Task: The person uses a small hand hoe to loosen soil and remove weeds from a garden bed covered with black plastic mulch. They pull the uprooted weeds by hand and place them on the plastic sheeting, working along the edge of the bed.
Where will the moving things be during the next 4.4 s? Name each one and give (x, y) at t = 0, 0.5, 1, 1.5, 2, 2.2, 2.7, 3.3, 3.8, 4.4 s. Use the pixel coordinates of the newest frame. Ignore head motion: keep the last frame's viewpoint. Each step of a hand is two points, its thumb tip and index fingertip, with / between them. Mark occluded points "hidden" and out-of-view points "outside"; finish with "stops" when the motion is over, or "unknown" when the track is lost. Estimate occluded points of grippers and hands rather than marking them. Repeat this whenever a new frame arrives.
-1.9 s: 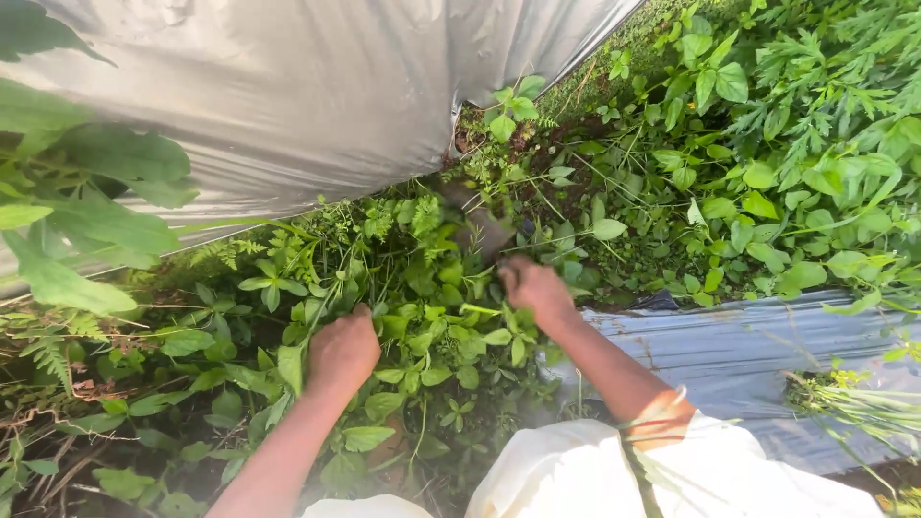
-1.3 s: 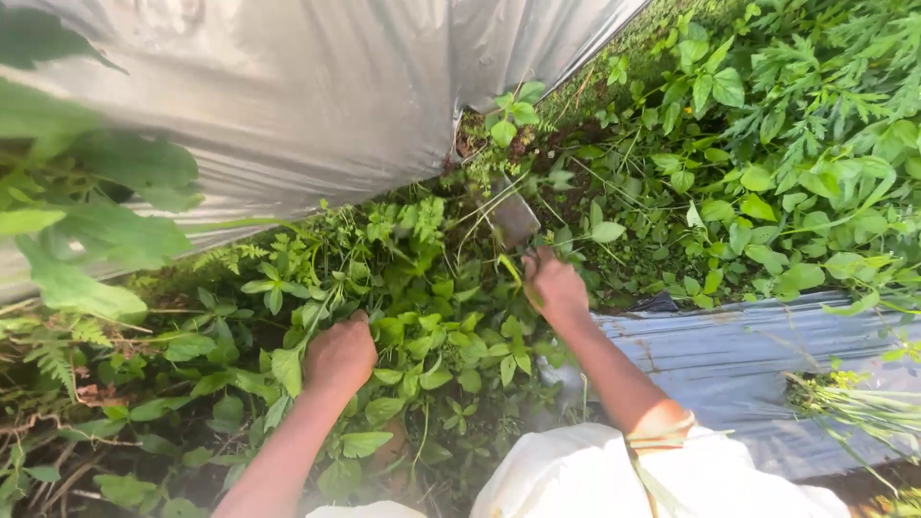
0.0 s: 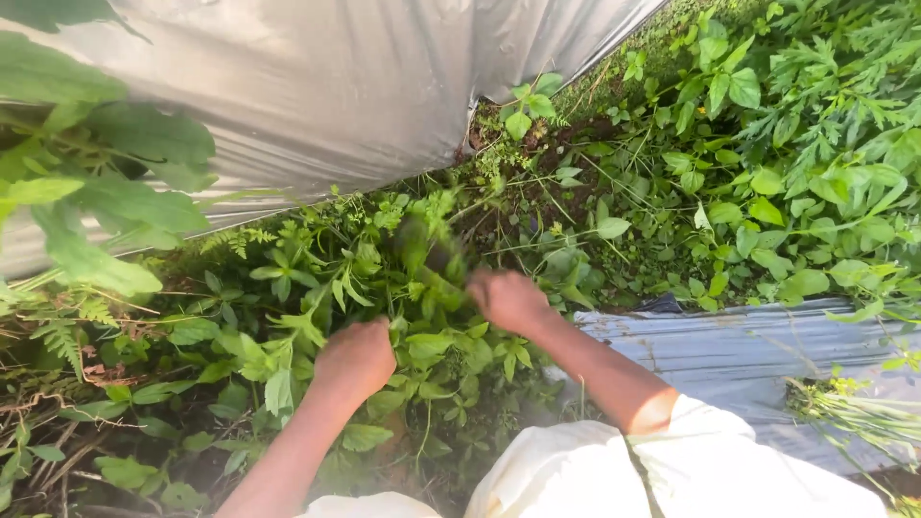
cleaver-like hand hoe with wooden handle: (443, 265) (502, 248) (510, 253) (600, 216) (513, 232) (467, 268) (458, 260) (515, 256) (451, 239) (436, 241)
bunch of leafy green weeds: (328, 319) (303, 292) (331, 280) (339, 283) (334, 285) (334, 288) (335, 292) (336, 298) (335, 311) (333, 318)
left hand: (373, 355)/(380, 339) (377, 277)/(360, 241) (353, 280)/(345, 274) (361, 285)/(358, 284) (355, 292)/(356, 283) (355, 295)/(355, 284) (353, 298)/(353, 285) (357, 305)/(356, 292) (360, 322)/(361, 308) (364, 340)/(366, 328)
right hand: (468, 291)/(474, 289) (520, 284)/(520, 284) (531, 289)/(531, 286) (605, 251)/(609, 258) (525, 264)/(530, 259) (497, 297)/(499, 288) (472, 285)/(473, 279) (515, 272)/(520, 254) (464, 261)/(475, 251) (450, 268)/(464, 261)

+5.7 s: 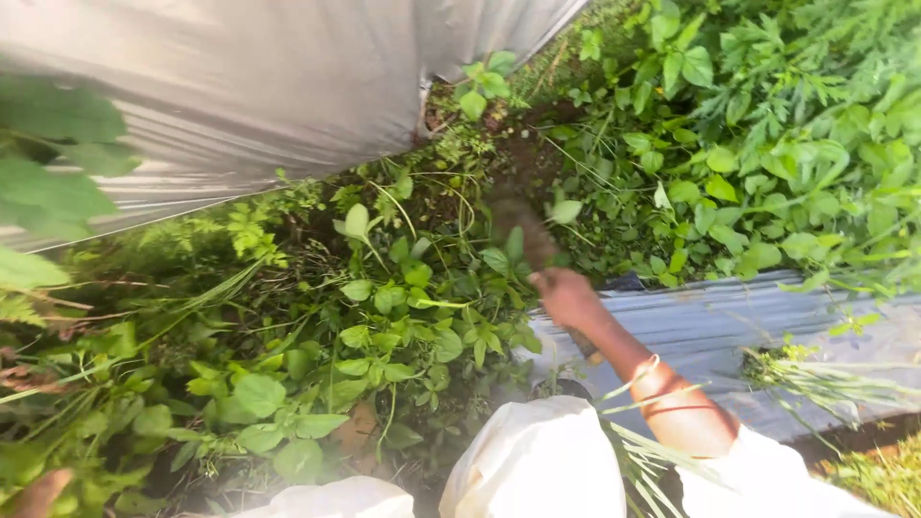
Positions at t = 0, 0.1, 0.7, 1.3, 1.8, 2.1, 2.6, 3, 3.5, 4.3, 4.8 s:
cleaver-like hand hoe with wooden handle: (532, 248) (490, 279) (623, 255) (615, 252) (524, 227) (501, 267) (485, 234) (440, 281) (495, 260) (627, 267) (617, 260)
right hand: (534, 278)/(535, 294) (500, 304)/(516, 321) (615, 295)/(621, 298) (597, 296)/(599, 318) (538, 263)/(542, 264) (520, 300)/(532, 310) (500, 281)/(502, 291) (458, 323)/(467, 315) (513, 303)/(520, 322) (613, 314)/(613, 331) (610, 313)/(608, 325)

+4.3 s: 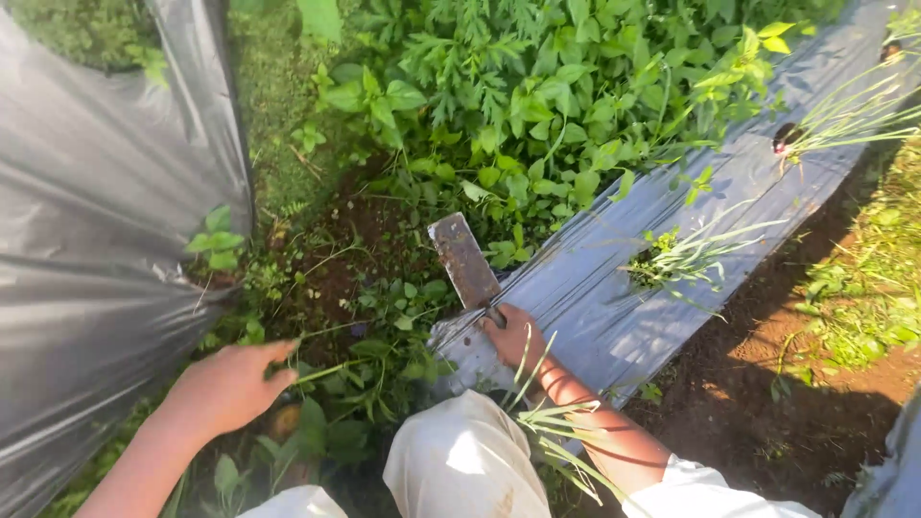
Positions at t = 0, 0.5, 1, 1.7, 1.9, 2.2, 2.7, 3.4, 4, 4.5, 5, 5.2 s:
cleaver-like hand hoe with wooden handle: (471, 273) (467, 268) (501, 210) (469, 210) (472, 210) (446, 226) (475, 229) (476, 196) (472, 212) (460, 203) stops
left hand: (292, 378)/(292, 356) (395, 179)/(378, 155) (440, 96)/(389, 81) (409, 163)/(401, 160) (414, 174)/(413, 146) (434, 150)/(421, 110) (450, 148)/(426, 140) (466, 135)/(459, 126) (445, 145)/(437, 139) (450, 147)/(441, 132) (435, 149)/(431, 126) (415, 136)/(408, 123)
right hand: (483, 319)/(493, 331) (486, 316)/(492, 326) (523, 248)/(529, 264) (448, 232)/(451, 242) (442, 227)/(435, 228) (422, 236)/(417, 240) (450, 244)/(440, 241) (464, 224)/(464, 226) (458, 224)/(465, 231) (448, 209)/(453, 214) (446, 211)/(451, 215) (451, 210)/(459, 217)

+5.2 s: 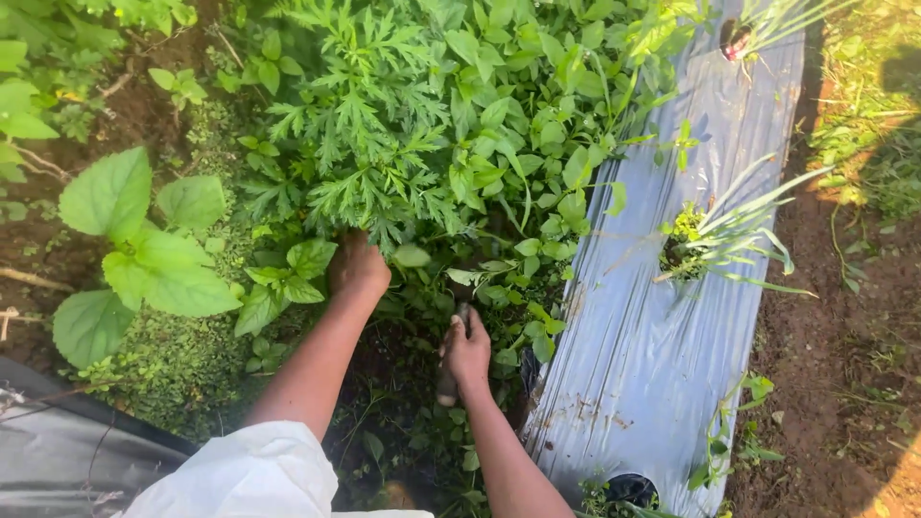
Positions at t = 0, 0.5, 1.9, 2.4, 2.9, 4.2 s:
cleaver-like hand hoe with wooden handle: (463, 299) (459, 304) (445, 301) (451, 313) (453, 315) (474, 323)
left hand: (377, 263)/(362, 250) (396, 286)/(387, 294) (394, 284)/(385, 264) (377, 290)/(377, 265) (380, 286)/(375, 260) (373, 290)/(368, 268)
right hand: (456, 317)/(465, 311) (453, 316)/(456, 310) (440, 320)/(446, 314) (435, 333)/(445, 327) (428, 339)/(438, 329) (467, 342)/(467, 337)

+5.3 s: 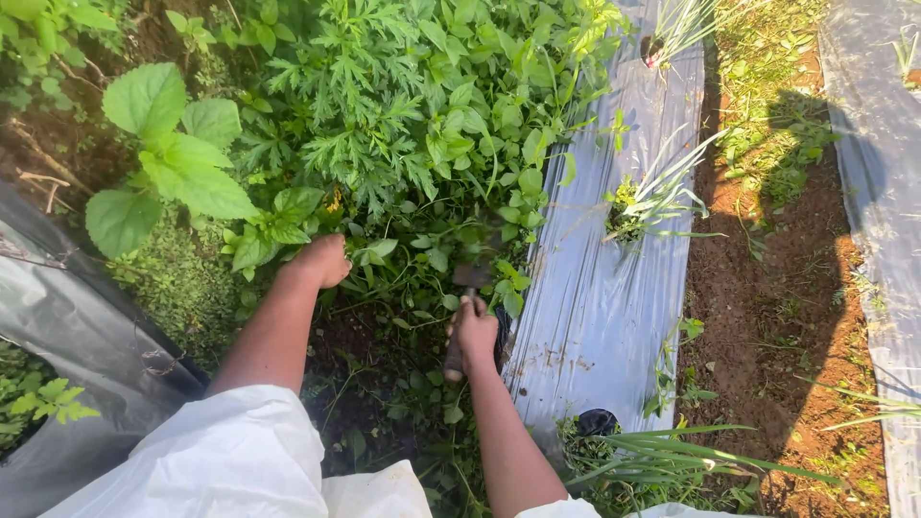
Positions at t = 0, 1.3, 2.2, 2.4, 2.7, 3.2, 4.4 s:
cleaver-like hand hoe with wooden handle: (472, 278) (468, 260) (482, 260) (470, 261) (525, 240) (489, 264) (507, 250)
right hand: (464, 301)/(465, 302) (474, 275)/(468, 280) (473, 285)/(475, 291) (467, 284)/(466, 291) (492, 274)/(518, 262) (468, 294)/(492, 281) (476, 300)/(505, 272)

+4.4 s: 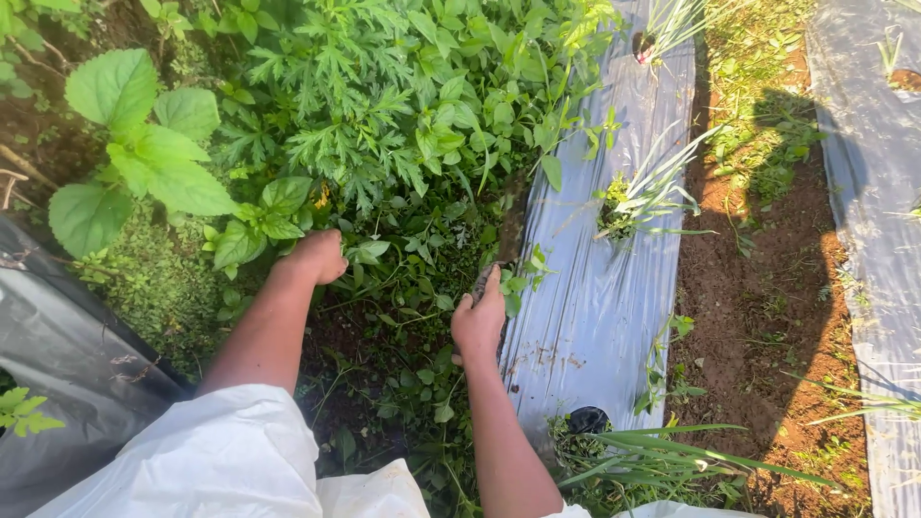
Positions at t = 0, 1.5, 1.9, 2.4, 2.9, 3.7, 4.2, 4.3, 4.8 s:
cleaver-like hand hoe with wooden handle: (502, 248) (478, 288) (479, 290) (500, 285) (479, 278) (479, 275) (489, 261) stops
right hand: (470, 298)/(499, 269) (445, 337)/(477, 311) (449, 340)/(481, 309) (464, 336)/(502, 302) (450, 335)/(478, 302) (459, 314)/(481, 294) (455, 304)/(481, 281) (461, 300)/(484, 280) (452, 309)/(472, 288)

